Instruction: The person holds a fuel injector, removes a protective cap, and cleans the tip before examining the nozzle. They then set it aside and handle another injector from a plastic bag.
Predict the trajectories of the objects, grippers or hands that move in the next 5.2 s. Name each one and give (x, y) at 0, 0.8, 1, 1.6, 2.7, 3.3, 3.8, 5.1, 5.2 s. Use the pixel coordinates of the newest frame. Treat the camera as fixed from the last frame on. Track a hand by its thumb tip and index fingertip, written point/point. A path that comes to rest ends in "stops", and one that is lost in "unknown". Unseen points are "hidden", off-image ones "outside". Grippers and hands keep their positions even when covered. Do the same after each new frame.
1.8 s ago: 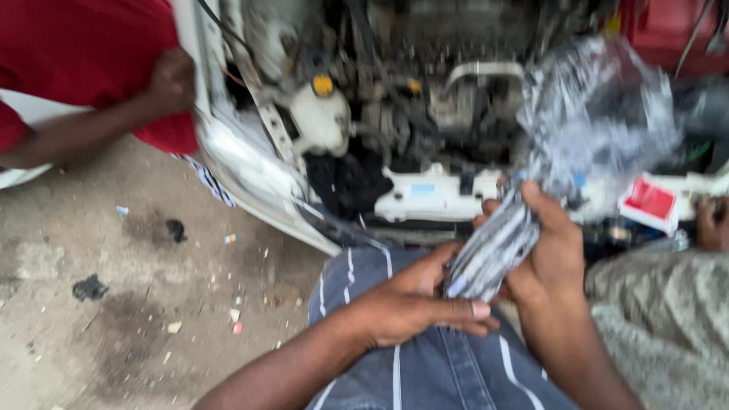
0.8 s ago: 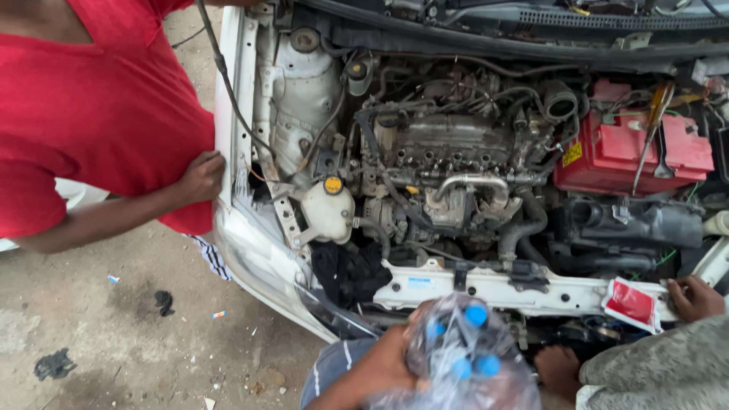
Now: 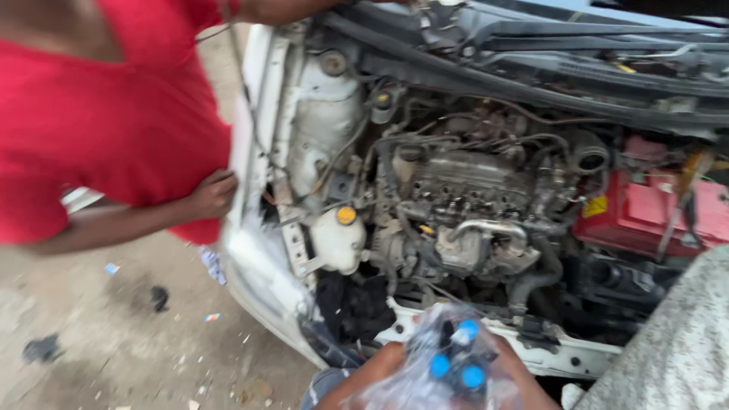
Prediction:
clear plastic bag of injectors: (447, 364) outside outside outside outside outside outside (384, 387) (390, 391)
left hand: (421, 381)/(429, 364) outside/(383, 409) outside outside/(384, 394) outside/(387, 371) outside/(392, 380) outside outside/(389, 370) outside/(391, 370)
right hand: (482, 366)/(462, 335) outside outside outside outside outside/(471, 355) outside/(478, 380) outside outside

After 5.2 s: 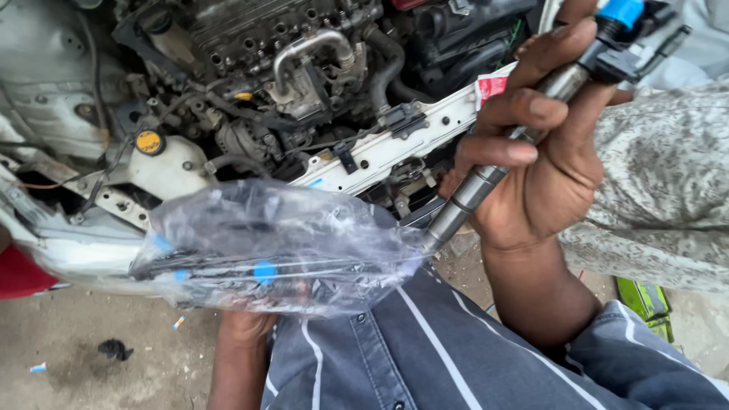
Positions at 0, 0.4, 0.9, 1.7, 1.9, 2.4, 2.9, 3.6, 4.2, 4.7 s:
clear plastic bag of injectors: (279, 248) (279, 223) (281, 252) (195, 274) (225, 253) (250, 259) (271, 245) (275, 243) stops
fuel injector with blue cap: (535, 123) (599, 101) (617, 127) (614, 165) (602, 164) (577, 165) (578, 162) (558, 169) (559, 161) (559, 162)
left hand: (270, 290)/(272, 233) (268, 295)/(278, 240) (263, 294)/(275, 242) (250, 305)/(262, 251) (251, 305)/(263, 251) (250, 305)/(262, 252) (255, 308)/(263, 254) stops
right hand: (592, 99)/(579, 40) (678, 63)/(673, 23) (697, 91)/(652, 51) (695, 146)/(628, 66) (666, 149)/(606, 74) (638, 148)/(594, 69) (607, 181)/(591, 112) (605, 171)/(570, 77) (604, 167)/(568, 92) (568, 159)/(564, 98)

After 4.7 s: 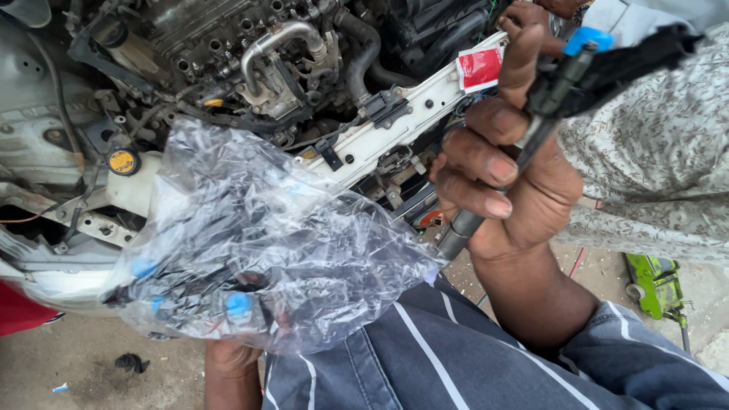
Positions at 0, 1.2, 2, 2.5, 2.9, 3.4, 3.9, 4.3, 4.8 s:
clear plastic bag of injectors: (262, 248) (273, 245) (268, 246) (268, 241) (269, 237) (269, 237) (258, 228) (266, 227) (263, 224)
fuel injector with blue cap: (533, 139) (447, 143) (420, 154) (424, 152) (429, 157) (429, 160) (421, 151) (440, 157) (447, 182)
left hand: (250, 320)/(246, 265) (255, 321)/(247, 263) (249, 330)/(242, 268) (257, 320)/(247, 270) (255, 321)/(253, 274) (257, 317)/(242, 259) (256, 326)/(251, 284) (248, 311)/(243, 259) (252, 319)/(242, 274)
right hand: (542, 135)/(530, 68) (447, 188)/(496, 125) (417, 200)/(486, 172) (435, 166)/(475, 143) (445, 167)/(470, 144) (449, 156)/(464, 130) (437, 139)/(441, 119) (438, 160)/(459, 137) (435, 202)/(486, 152)

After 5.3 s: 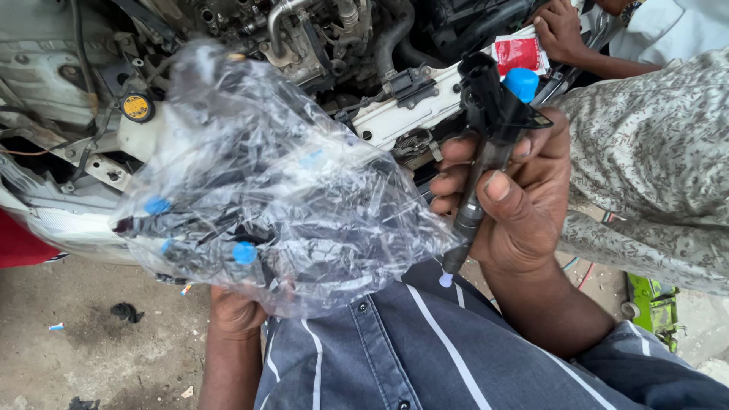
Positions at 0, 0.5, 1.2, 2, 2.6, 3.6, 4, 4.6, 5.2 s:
clear plastic bag of injectors: (273, 196) (273, 194) (273, 188) (266, 184) (264, 179) (293, 185) (292, 179) (260, 181) (285, 179)
fuel injector with blue cap: (487, 165) (485, 165) (486, 178) (451, 181) (440, 172) (505, 218) (528, 80) (563, 142) (555, 135)
fuel injector with blue cap: hidden hidden hidden hidden hidden hidden hidden (266, 217) (292, 224)
left hand: (254, 287)/(252, 247) (253, 287)/(254, 254) (252, 288)/(252, 247) (247, 285)/(253, 242) (248, 282)/(254, 250) (251, 270)/(260, 233) (248, 272)/(255, 227) (263, 265)/(252, 225) (286, 268)/(267, 241)
right hand: (494, 177)/(520, 142) (475, 184)/(512, 155) (443, 205)/(486, 193) (433, 193)/(471, 200) (428, 185)/(459, 195) (469, 204)/(465, 242) (476, 108)/(511, 128) (441, 136)/(440, 146) (489, 133)/(486, 120)

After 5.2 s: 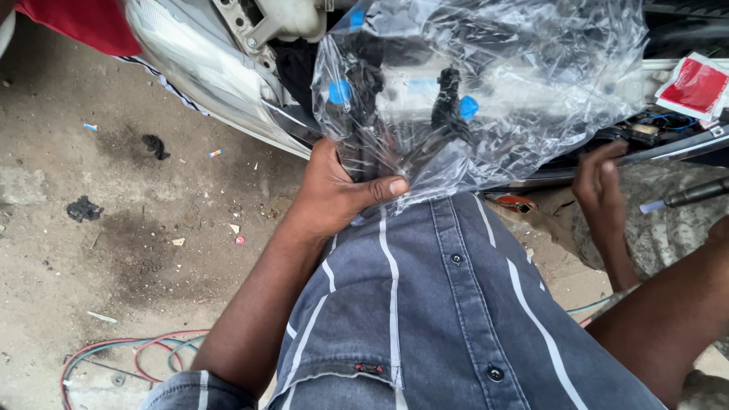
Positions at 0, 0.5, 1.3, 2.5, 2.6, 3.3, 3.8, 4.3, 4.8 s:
clear plastic bag of injectors: (456, 91) (453, 93) (478, 131) (409, 114) (413, 119) (416, 154) (417, 125) (407, 129) (411, 132)
fuel injector with blue cap: (433, 142) (427, 146) (452, 169) outside outside outside (627, 222) (603, 218) (592, 216)
left hand: (405, 184)/(393, 147) (400, 190)/(392, 164) (416, 202)/(408, 147) (343, 175)/(345, 134) (346, 173)/(346, 131) (349, 174)/(348, 147) (365, 165)/(365, 130) (358, 167)/(355, 131) (360, 168)/(359, 138)
right hand: (624, 156)/(636, 141) (713, 156)/outside (589, 135)/(519, 149) outside outside outside (658, 258)/(621, 141) (613, 256)/(609, 173) (598, 250)/(620, 145)

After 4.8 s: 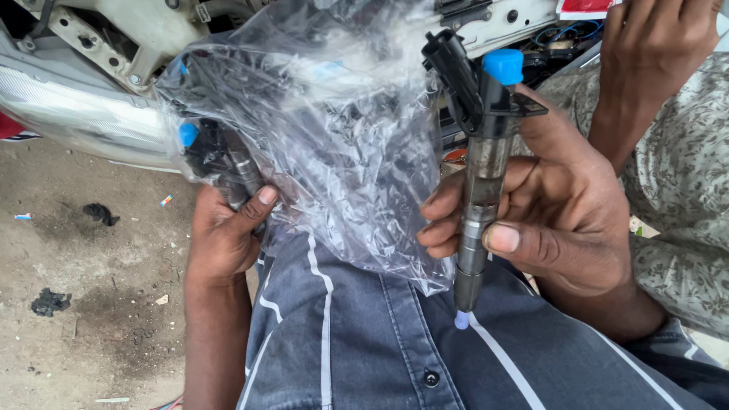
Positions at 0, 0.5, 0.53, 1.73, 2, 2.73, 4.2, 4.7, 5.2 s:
clear plastic bag of injectors: (313, 137) (322, 139) (321, 140) (326, 144) (331, 146) (361, 180) (354, 174) (314, 146) (330, 158)
fuel injector with blue cap: (484, 188) (458, 185) (458, 185) (460, 191) (462, 191) (460, 189) (408, 189) (482, 147) outside
left hand: (271, 193)/(262, 160) (278, 196)/(267, 170) (278, 196)/(268, 171) (284, 194)/(280, 174) (287, 195)/(287, 177) (280, 202)/(265, 160) (323, 156)/(327, 136) (284, 204)/(278, 163) (283, 203)/(276, 157)
right hand: (499, 223)/(489, 103) (465, 241)/(509, 80) (463, 243)/(510, 77) (454, 243)/(540, 58) (460, 241)/(536, 66) (466, 225)/(516, 62) (423, 226)/(461, 96) (495, 179)/(534, 68) outside

